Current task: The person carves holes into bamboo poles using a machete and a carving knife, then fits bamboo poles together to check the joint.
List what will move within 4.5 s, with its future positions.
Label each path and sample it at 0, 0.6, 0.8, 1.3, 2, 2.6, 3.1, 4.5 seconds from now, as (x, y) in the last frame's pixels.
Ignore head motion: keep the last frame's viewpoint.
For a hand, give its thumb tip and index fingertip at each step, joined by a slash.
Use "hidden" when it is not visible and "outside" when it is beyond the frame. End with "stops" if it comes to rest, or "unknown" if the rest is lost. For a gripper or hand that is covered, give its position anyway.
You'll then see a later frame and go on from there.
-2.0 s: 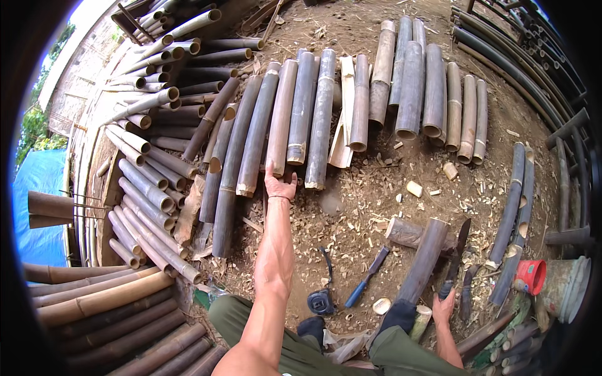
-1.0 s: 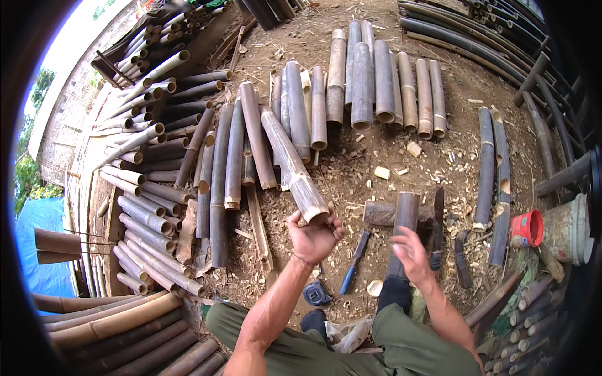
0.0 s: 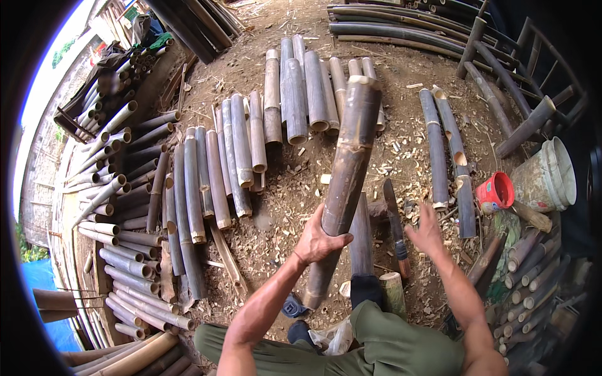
dark grey bamboo pole: (345, 183) (300, 181) (242, 260) (302, 247) (307, 251) (251, 176) (224, 170) (224, 170)
machete: (395, 226) (399, 218) (418, 222) (429, 217) (394, 226) (427, 218) (385, 193) (313, 194)
green bamboo mallet: (392, 293) (392, 293) (392, 293) (392, 293) (392, 293) (392, 293) (392, 293) (406, 288)
left hand: (350, 238)/(338, 205) (340, 233)/(314, 211) (306, 266)/(269, 223) (303, 300)/(269, 232) (299, 289)/(267, 231) (270, 174)/(255, 178) (313, 183)/(306, 177) (296, 229)/(293, 223)
right hand: (409, 226)/(424, 198) (402, 247)/(409, 235) (413, 251)/(415, 242) (426, 246)/(426, 232) (410, 231)/(412, 226) (451, 253)/(451, 223) (392, 241)/(412, 204) (404, 321)/(420, 295)

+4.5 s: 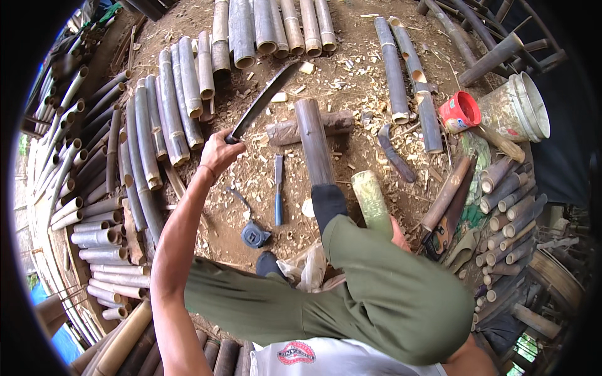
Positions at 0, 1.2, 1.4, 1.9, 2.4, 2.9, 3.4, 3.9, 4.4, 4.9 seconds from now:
machete: (259, 105) (277, 145) (280, 145) (276, 148) (279, 151) (277, 138) (282, 177) (280, 183) (274, 178) (278, 177)
green bamboo mallet: (373, 207) (373, 77) (333, 106) (326, 119) (324, 94) (348, 77) (376, 95) (370, 102) (347, 154) (326, 216)
left hand: (243, 144)/(241, 141) (260, 149)/(240, 156) (262, 150)/(243, 156) (261, 152)/(246, 156) (261, 158)/(246, 162) (261, 142)/(237, 141) (255, 186)/(250, 184) (253, 191)/(247, 189) (247, 184)/(245, 185) (248, 183)/(246, 181)
right hand: (376, 241)/(389, 213) (383, 128)/(392, 81) (354, 146)/(359, 94) (349, 147)/(343, 106) (345, 131)/(348, 85) (357, 123)/(370, 84) (381, 141)/(392, 104) (377, 142)/(388, 102) (367, 153)/(342, 138) (360, 203)/(329, 179)

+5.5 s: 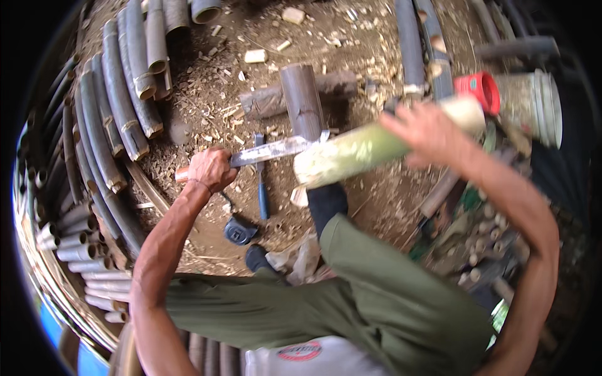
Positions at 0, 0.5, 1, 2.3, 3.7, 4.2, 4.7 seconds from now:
machete: (263, 153) (263, 156) (266, 157) (271, 113) (268, 120) (269, 169) (261, 149)
green bamboo mallet: (381, 143) (344, 224) (368, 232) (401, 110) (370, 72) (392, 68) (362, 140)
left hand: (229, 170)/(225, 167) (231, 168)/(227, 165) (249, 174)/(228, 163) (245, 122)/(216, 129) (247, 131)/(217, 144) (237, 181)/(231, 163) (229, 162)/(223, 157)
right hand: (398, 170)/(372, 145) (381, 215)/(356, 194) (403, 239)/(385, 207) (418, 192)/(417, 139) (370, 137)/(379, 68) (399, 122)/(418, 54) (376, 135)/(351, 125)

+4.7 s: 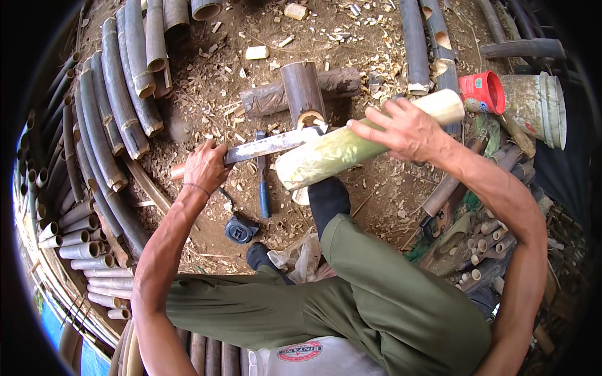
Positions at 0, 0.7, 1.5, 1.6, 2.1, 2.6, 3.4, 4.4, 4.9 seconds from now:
machete: (261, 148) (212, 90) (224, 105) stops
green bamboo mallet: (362, 141) (380, 194) (375, 162) stops
curved carving knife: (410, 142) (410, 142) (410, 142) (410, 142) (405, 120) (374, 125) (332, 132) (288, 165) (288, 67)
pale oval bamboo chip: (300, 196) (300, 196) (290, 136) (360, 83) (385, 22) stops
left hand: (229, 161)/(222, 156) (213, 100)/(198, 113) (298, 153)/(280, 157) (330, 107)/(304, 114) (287, 147)/(271, 148) (345, 155)/(380, 161) (336, 146)/(333, 171) (298, 202)/(288, 195) (308, 119)/(296, 116)
right hand: (378, 134)/(352, 124) (384, 222)/(400, 189) (370, 251)/(381, 234) (377, 244)/(389, 225) (403, 141)/(406, 127) (381, 159)/(372, 144) (343, 175)/(338, 149) (290, 161)/(290, 183) (324, 126)/(304, 125)

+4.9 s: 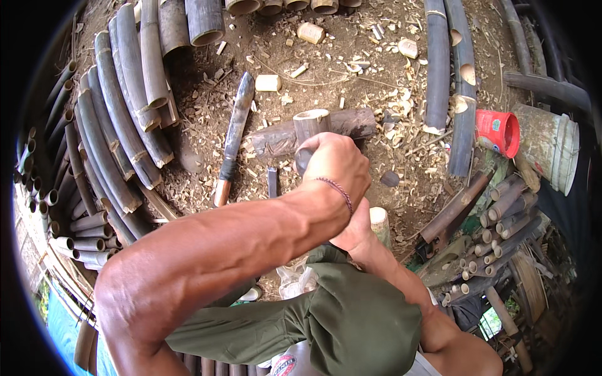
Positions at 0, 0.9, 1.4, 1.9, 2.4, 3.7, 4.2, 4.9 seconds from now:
curved carving knife: (306, 162) (300, 219) (340, 217) (296, 168) (351, 224) (336, 136) (339, 198) (346, 194)
left hand: (321, 188)/(311, 188) (266, 229)/(269, 218) (338, 247)/(327, 224) (296, 183)/(288, 182) (338, 259)/(308, 241) (313, 176)/(334, 164) (342, 200)/(355, 209) (348, 197)/(364, 193)
right hand: (336, 178)/(317, 179) (308, 212)/(295, 212) (331, 213)/(329, 218) (330, 178)/(314, 175) (339, 217)/(327, 203) (339, 186)/(341, 182) (351, 223)/(350, 206) (376, 217)/(369, 206)

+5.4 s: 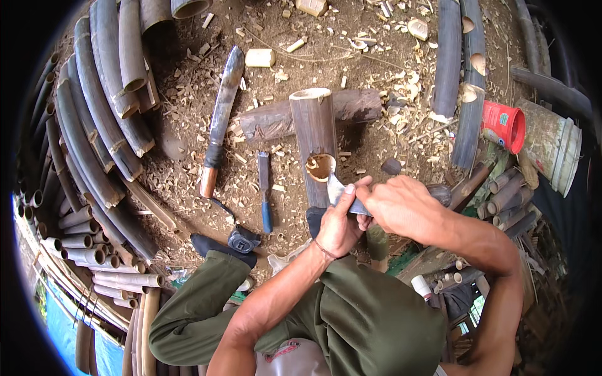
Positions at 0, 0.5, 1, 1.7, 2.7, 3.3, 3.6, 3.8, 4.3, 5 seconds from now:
curved carving knife: (362, 202) (319, 206) (377, 145) (290, 207) (301, 215) (295, 211) (323, 225) (303, 212) (334, 208) (293, 135)
left hand: (348, 185)/(368, 182) (320, 184)/(318, 196) (317, 165)/(340, 173) (287, 235)/(278, 222) (282, 240)/(282, 221) (256, 225)/(262, 213) (294, 243)/(296, 226) (265, 230)/(269, 218) (341, 240)/(329, 209) (312, 159)/(303, 159)
right hand: (375, 209)/(372, 200) (319, 224)/(321, 195) (349, 181)/(352, 169) (289, 194)/(288, 207) (306, 206)/(300, 207) (306, 203)/(291, 202) (327, 219)/(317, 214) (315, 207)/(301, 204) (332, 200)/(329, 201) (340, 161)/(322, 160)

